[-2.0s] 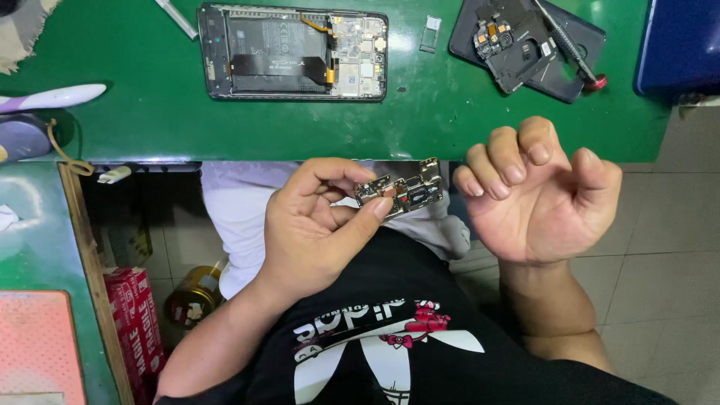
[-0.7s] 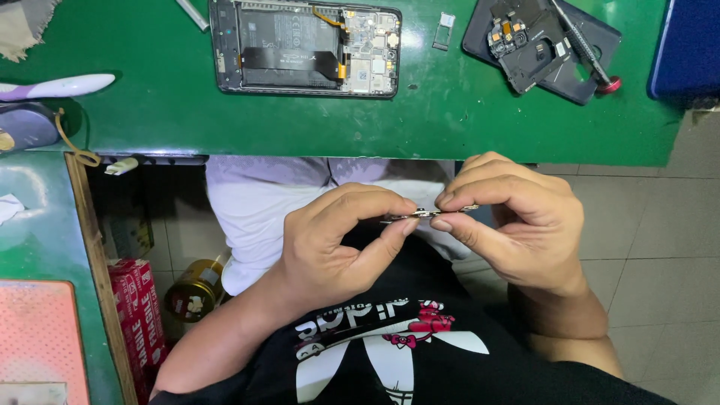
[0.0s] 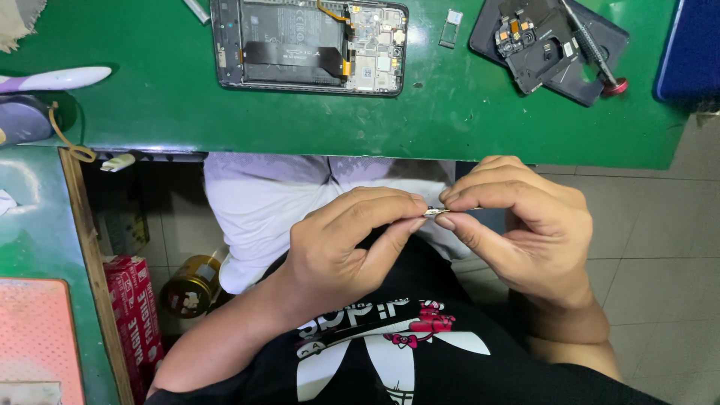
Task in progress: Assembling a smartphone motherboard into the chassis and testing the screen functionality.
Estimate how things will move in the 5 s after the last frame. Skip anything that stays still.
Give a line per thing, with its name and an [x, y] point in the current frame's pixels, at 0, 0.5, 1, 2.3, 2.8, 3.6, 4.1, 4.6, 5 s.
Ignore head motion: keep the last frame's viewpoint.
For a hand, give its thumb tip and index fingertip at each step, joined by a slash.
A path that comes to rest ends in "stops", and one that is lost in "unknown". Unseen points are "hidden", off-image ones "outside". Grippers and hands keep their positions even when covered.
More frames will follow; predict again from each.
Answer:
smartphone motherboard: [434, 211] [430, 208] [433, 209] [432, 224] [432, 225] [430, 232] [403, 268] [435, 259] [488, 109]
open phone chassis with battery: [309, 46] [309, 46] [309, 46] [309, 46] [309, 46] [309, 46] [309, 46] [309, 46] [328, 46]
left hand: [417, 218]/[418, 207] [414, 213]/[414, 201] [411, 214]/[412, 200] [408, 238]/[422, 230] [411, 245]/[420, 237] [412, 251]/[423, 246] [377, 248]/[358, 191] [406, 219]/[398, 210] [328, 116]/outside
right hand: [435, 217]/[450, 209] [433, 217]/[447, 209] [431, 221]/[447, 209] [438, 228]/[450, 221] [439, 229]/[448, 225] [440, 235]/[445, 236] [475, 211]/[445, 181] [474, 241]/[461, 230] [529, 121]/[534, 110]

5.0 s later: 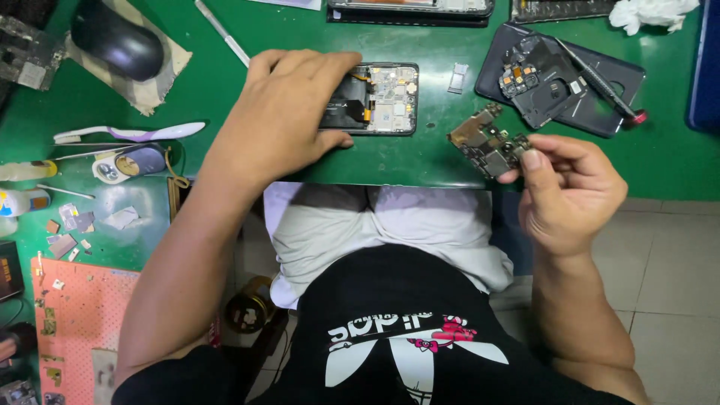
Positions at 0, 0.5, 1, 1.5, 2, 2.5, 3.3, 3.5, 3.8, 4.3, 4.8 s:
smartphone motherboard: [491, 142] [506, 132] [474, 202] [380, 250] stops
open phone chassis with battery: [347, 99] [352, 112] [399, 265] [375, 277] stops
left hand: [348, 151]/[354, 63] [346, 171]/[333, 95] [393, 329]/[396, 228] [327, 275]/[363, 268] [324, 275]/[364, 263] [327, 276]/[347, 276] [331, 274]/[352, 274] [331, 274]/[342, 277] [334, 269]/[334, 280] [357, 261]/[362, 259] [356, 260]/[349, 273]
right hand: [528, 151]/[536, 141] [546, 142]/[549, 130] [519, 208]/[532, 198] [412, 244]/[417, 237] [407, 244]/[412, 236] [407, 243]/[411, 238] [406, 243]/[410, 237] [407, 245]/[411, 238] [407, 245]/[409, 240] [399, 248]/[401, 229] [398, 258]/[397, 226]

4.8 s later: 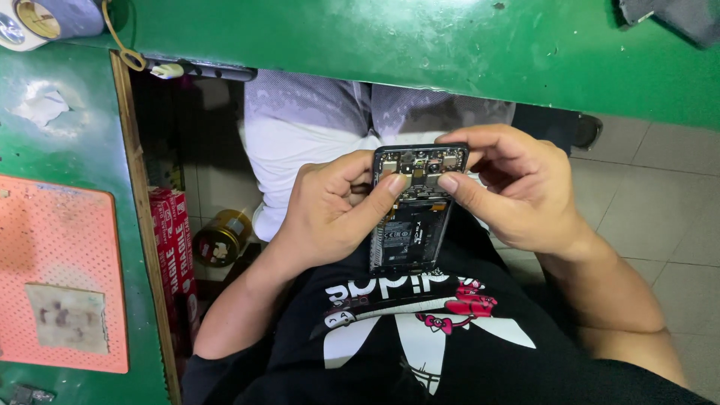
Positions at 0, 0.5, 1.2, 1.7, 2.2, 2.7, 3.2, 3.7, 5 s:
smartphone motherboard: [420, 172] [414, 162] [389, 154] [390, 165] [386, 160] [389, 162] [392, 168] [409, 179] [420, 193]
open phone chassis with battery: [413, 209] [410, 205] [393, 198] [392, 203] [388, 199] [391, 201] [394, 205] [409, 210] [415, 217]
left hand: [398, 180]/[385, 197] [396, 175]/[378, 189] [380, 174]/[365, 196] [383, 184]/[368, 204] [376, 176]/[362, 198] [380, 179]/[361, 204] [376, 184]/[358, 203] [393, 196]/[402, 186] [403, 208]/[433, 166]
right hand: [443, 182]/[447, 141] [441, 172]/[438, 129] [410, 232]/[408, 179] [403, 246]/[404, 190] [416, 254]/[420, 186] [413, 252]/[416, 184] [468, 228]/[452, 190] [458, 197]/[457, 183] [463, 212]/[465, 200]

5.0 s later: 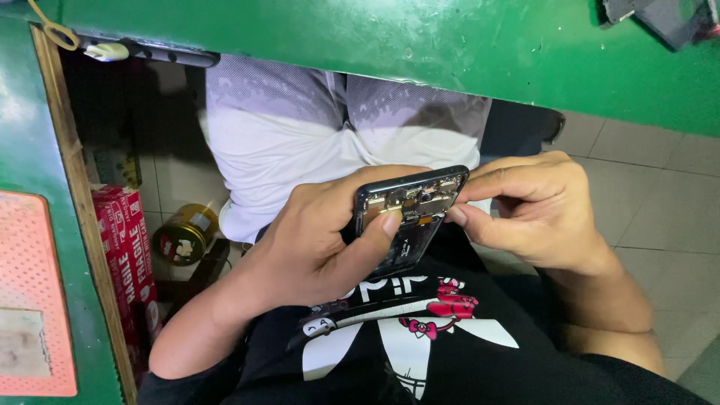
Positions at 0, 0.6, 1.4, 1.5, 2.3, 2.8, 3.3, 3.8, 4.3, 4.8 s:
smartphone motherboard: [411, 199] [419, 199] [422, 201] [422, 202] [424, 203] [423, 204] [427, 205] [425, 207] [418, 186] [416, 188]
open phone chassis with battery: [403, 223] [414, 211] [417, 213] [417, 213] [419, 213] [419, 213] [423, 214] [420, 215] [410, 213] [411, 216]
left hand: [393, 217]/[424, 170] [445, 219]/[411, 176] [445, 223]/[411, 177] [444, 224]/[413, 178] [442, 224]/[412, 181] [442, 224]/[411, 187] [446, 227]/[415, 187] [445, 224]/[415, 192] [411, 222]/[418, 172] [396, 207]/[418, 176]
right hand: [450, 215]/[452, 202] [456, 212]/[461, 203] [456, 215]/[463, 207] [457, 217]/[461, 209] [459, 215]/[468, 205] [460, 218]/[466, 208] [461, 217]/[470, 212] [453, 215]/[463, 214] [451, 202]/[454, 197] [450, 204]/[454, 192]

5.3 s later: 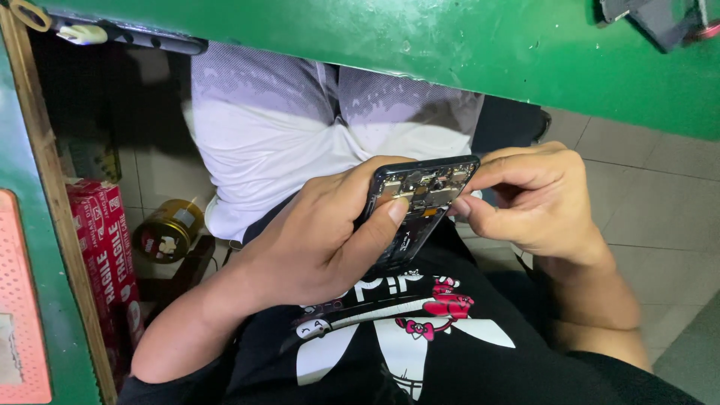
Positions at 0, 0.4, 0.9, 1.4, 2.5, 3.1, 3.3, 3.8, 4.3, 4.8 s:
smartphone motherboard: [420, 188] [426, 189] [426, 195] [425, 197] [423, 194] [415, 169] [412, 169] [351, 116] [357, 142] [360, 144]
open phone chassis with battery: [412, 215] [420, 205] [421, 207] [420, 207] [417, 207] [404, 211] [403, 211] [376, 161] [388, 162] [388, 162]
left hand: [400, 204]/[423, 173] [441, 221]/[420, 172] [441, 219]/[414, 183] [440, 219]/[411, 184] [442, 220]/[409, 184] [394, 178]/[390, 182] [391, 177]/[373, 191] [336, 144]/[335, 141] [351, 173]/[344, 89] [357, 181]/[347, 91]
right hand: [450, 202]/[456, 199] [455, 202]/[461, 197] [457, 206]/[468, 201] [456, 212]/[468, 202] [455, 210]/[464, 203] [438, 182]/[446, 177] [436, 180]/[443, 182] [425, 224]/[445, 138] [378, 226]/[393, 179] [378, 225]/[390, 177]

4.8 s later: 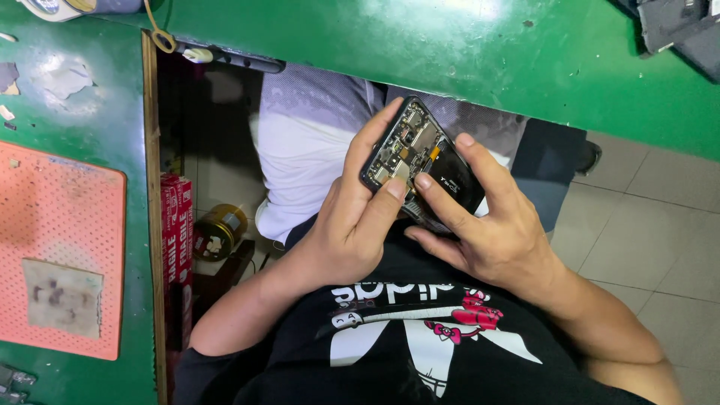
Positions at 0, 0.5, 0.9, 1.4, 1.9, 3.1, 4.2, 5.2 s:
smartphone motherboard: [403, 147] [409, 152] [413, 154] [417, 157] [414, 146] [441, 161] [441, 172] [455, 178]
open phone chassis with battery: [425, 166] [429, 170] [436, 171] [434, 173] [436, 171] [436, 206] [434, 213] [446, 216]
tiny dark phone component: hidden hidden hidden hidden hidden [648, 80] [468, 153] [476, 148]
left hand: [398, 177]/[395, 104] [403, 181]/[405, 111] [405, 183]/[410, 108] [406, 189]/[412, 114] [401, 173]/[402, 115] [423, 171]/[441, 129] [427, 179]/[452, 140] [438, 187]/[465, 146]
right hand: [412, 228]/[426, 182] [412, 227]/[427, 181] [415, 231]/[436, 197] [418, 231]/[427, 197] [415, 259]/[433, 196] [654, 83]/[683, 69] [469, 150]/[477, 156] [476, 157]/[481, 148]

